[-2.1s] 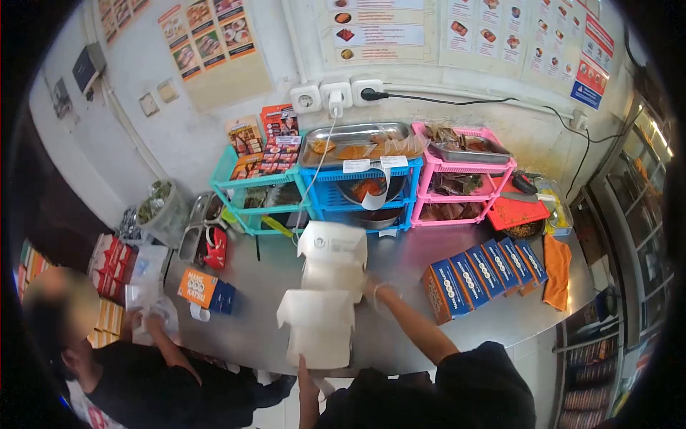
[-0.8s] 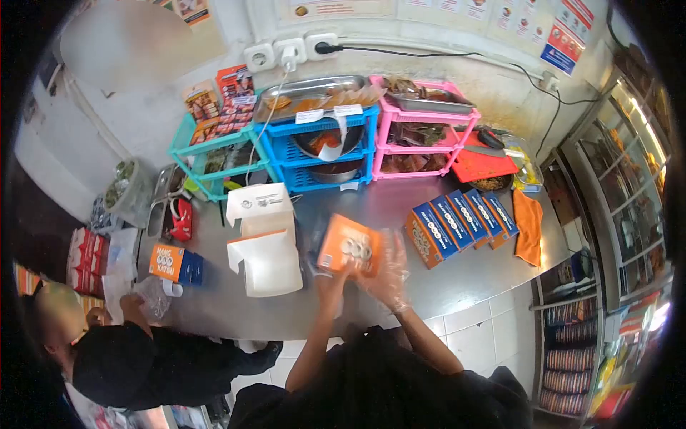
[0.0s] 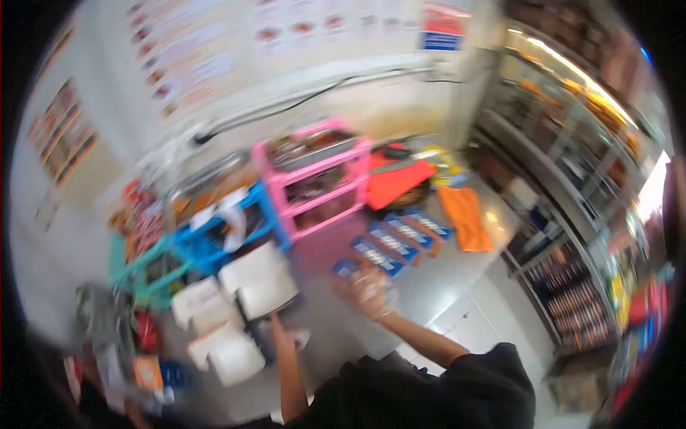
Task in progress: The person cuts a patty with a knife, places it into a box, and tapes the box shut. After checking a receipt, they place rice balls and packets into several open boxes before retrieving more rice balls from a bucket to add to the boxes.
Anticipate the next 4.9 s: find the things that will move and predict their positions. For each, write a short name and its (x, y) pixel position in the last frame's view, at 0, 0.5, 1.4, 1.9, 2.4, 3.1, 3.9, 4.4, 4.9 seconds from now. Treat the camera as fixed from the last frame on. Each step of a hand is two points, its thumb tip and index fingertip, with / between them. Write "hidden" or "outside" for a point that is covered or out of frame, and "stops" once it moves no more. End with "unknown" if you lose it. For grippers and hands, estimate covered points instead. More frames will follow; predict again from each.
orange and blue takeaway box: (259, 282) (255, 276) (247, 264) stops
orange and blue takeaway box: (356, 276) (375, 280) (365, 324) (273, 291) (268, 303) stops
orange and blue takeaway box: (378, 255) (378, 255) (378, 255) (368, 261) (345, 259) (365, 268) (306, 240) stops
orange and blue takeaway box: (394, 243) (394, 243) (394, 243) (394, 243) (394, 243) (408, 231) (358, 260) (368, 285) (343, 273)
orange and blue takeaway box: (412, 234) (412, 234) (412, 234) (412, 234) (412, 234) (412, 234) (412, 234) (406, 237) (396, 229)
paper order receipt: (300, 338) hidden hidden (293, 345) (338, 320) (335, 334) (359, 320) (353, 342) (363, 325)
left hand: (274, 311)/(281, 311) (366, 295)/(371, 296) (315, 310)/(323, 312) (266, 323)/(274, 326) (336, 301)/(334, 298) (331, 297)/(335, 300) (361, 275)/(353, 276) (350, 319)/(358, 320) (361, 298)/(363, 294)
right hand: (344, 283)/(355, 270) (392, 300)/(422, 285) (397, 299)/(389, 291) (367, 268)/(375, 257) (352, 270)/(361, 259) (390, 222)/(383, 230) (373, 273)/(397, 249) (398, 223)/(397, 227) (396, 230)/(412, 208)

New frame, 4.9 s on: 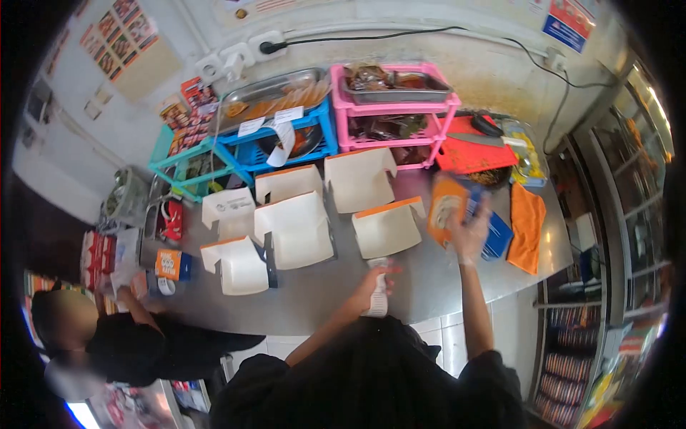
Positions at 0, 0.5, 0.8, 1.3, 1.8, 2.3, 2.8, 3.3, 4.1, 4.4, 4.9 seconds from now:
orange and blue takeaway box: (454, 209) (420, 186) (428, 177) (412, 226) (253, 310) (239, 300) (239, 300) (239, 300) hidden hidden hidden
orange and blue takeaway box: (494, 236) (494, 236) (494, 236) (494, 236) (472, 254) (352, 301) (300, 311) (312, 297) hidden hidden hidden
paper order receipt: (376, 293) (410, 244) (412, 240) (367, 308) (294, 365) (315, 351) (318, 352) (321, 352) outside hidden hidden
left hand: (387, 265)/(391, 260) (409, 207)/(408, 203) (425, 200)/(417, 193) (361, 274)/(363, 269) (259, 334)/(269, 334) (272, 324)/(289, 322) (298, 321)/(272, 310) (295, 324)/(301, 320) outside unknown
right hand: (454, 211)/(479, 195) (444, 230)/(447, 223) (466, 195)/(478, 173) (471, 204)/(457, 200) (466, 255)/(472, 210) (344, 337)/(392, 297) (309, 329)/(308, 292) (310, 277)/(303, 269) outside outside unknown

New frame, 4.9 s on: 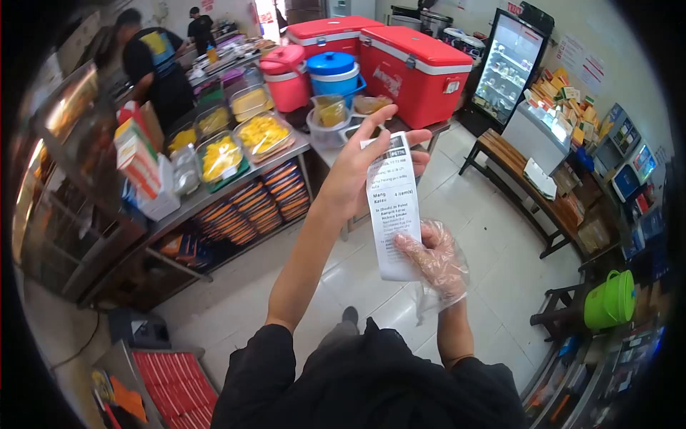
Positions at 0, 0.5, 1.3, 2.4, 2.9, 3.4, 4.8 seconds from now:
paper order receipt: (393, 207) (444, 89) (407, 37) (399, 44) (395, 42) (384, 36) (415, 52)
red cooler lid with white underside: (418, 47) (418, 47) (422, 16) (452, 27) stops
paper-wrapped rice ball: hidden hidden hidden hidden (427, 56) (394, 41) (399, 44)
left hand: (388, 132)/(405, 117) (437, 67)/(447, 69) (392, 27)/(403, 29) (389, 37)/(395, 39) (395, 39)/(398, 42) (397, 38)/(388, 42) (394, 42)/(396, 41)
right hand: (400, 236)/(392, 228) (471, 106)/(469, 106) (434, 20)/(433, 19) (431, 74)/(428, 79) (433, 53)/(418, 60) (417, 87)/(415, 88) (423, 45)/(415, 27)

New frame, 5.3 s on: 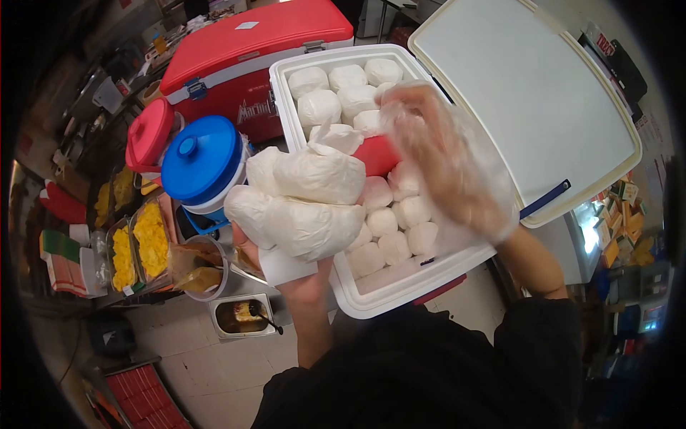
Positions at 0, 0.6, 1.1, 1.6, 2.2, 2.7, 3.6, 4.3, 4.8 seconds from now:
paper order receipt: (285, 265) (246, 310) (248, 412) outside hidden hidden hidden hidden hidden
paper-wrapped rice ball: (251, 210) (206, 261) (203, 410) outside hidden hidden hidden hidden hidden
paper-wrapped rice ball: (268, 169) (212, 216) (182, 360) outside hidden hidden hidden hidden hidden
paper-wrapped rice ball: (320, 174) (255, 218) (206, 351) outside hidden hidden hidden hidden hidden
paper-wrapped rice ball: (314, 227) (260, 276) (235, 396) outside hidden hidden hidden hidden hidden
paper-wrapped rice ball: hidden (410, 207) (415, 208) outside outside hidden hidden hidden hidden
left hand: (234, 223)/(276, 176) (201, 286)/(225, 235) (197, 412)/(179, 367) outside unknown
right hand: (375, 166)/(376, 125) (419, 200)/(415, 192) (411, 208)/(410, 193) outside/(169, 428) (220, 427)/(221, 419) unknown

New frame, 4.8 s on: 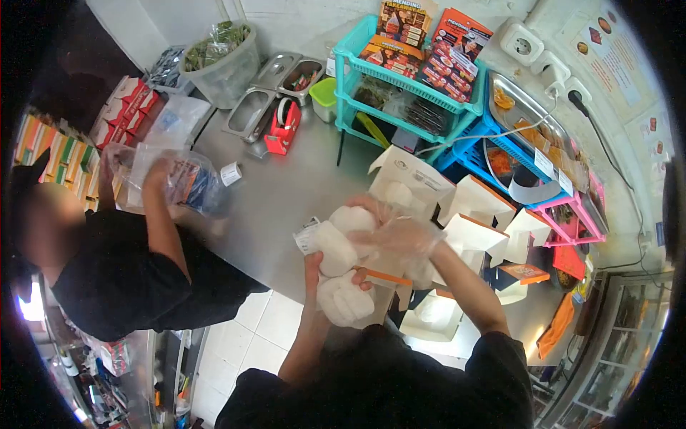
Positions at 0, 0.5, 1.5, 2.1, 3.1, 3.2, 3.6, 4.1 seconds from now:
paper order receipt: (309, 238) (314, 273) (440, 225) (475, 280) (547, 285) (543, 290) (529, 272) (527, 269)
paper-wrapped rice ball: (333, 250) (337, 268) (469, 253) (479, 220) (475, 220) stops
paper-wrapped rice ball: (355, 224) (384, 254) hidden hidden (386, 252) stops
paper-wrapped rice ball: (345, 299) (342, 315) hidden hidden (368, 302) stops
left hand: (310, 250)/(346, 236) (325, 269)/(355, 262) (467, 258)/(461, 240) (464, 262)/(497, 253) (550, 270)/(553, 274) (548, 272)/(550, 279) (530, 256)/(535, 258) (528, 253)/(532, 249)
right hand: (367, 226)/(358, 201) (370, 249)/(367, 236) (485, 256)/(472, 249) (468, 226)/(469, 212) (563, 263)/(561, 259) (545, 239)/(545, 236) (572, 232)/(572, 228) (574, 215)/(576, 214)

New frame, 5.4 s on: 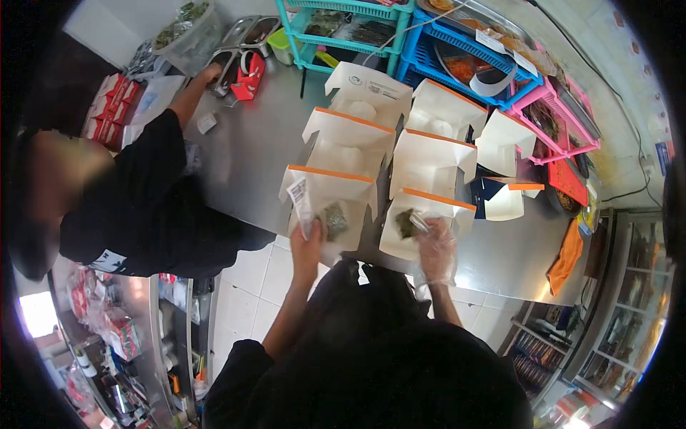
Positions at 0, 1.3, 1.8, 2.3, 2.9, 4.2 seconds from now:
orange and blue takeaway box: (431, 166) (431, 166) (431, 166) (431, 166) (427, 176) (412, 187)
paper order receipt: (301, 205) (284, 200) (467, 142) (358, 119) (370, 146) hidden
clear packet of greens: (334, 221) (336, 202) stops
clear packet of greens: hidden hidden (470, 165) (356, 143) hidden (361, 174)
clear packet of greens: hidden hidden (476, 199) (428, 164) (418, 171) (422, 180)
left hand: (319, 219)/(319, 215) (289, 211)/(286, 207) (484, 172)/(475, 156) (362, 135)/(361, 120) (349, 136)/(359, 130) (367, 101)/(374, 97)
right hand: (415, 228)/(420, 224) (561, 127)/(561, 125) (502, 172)/(501, 159) (439, 162)/(440, 157) (429, 169)/(432, 166) (573, 142)/(578, 140)

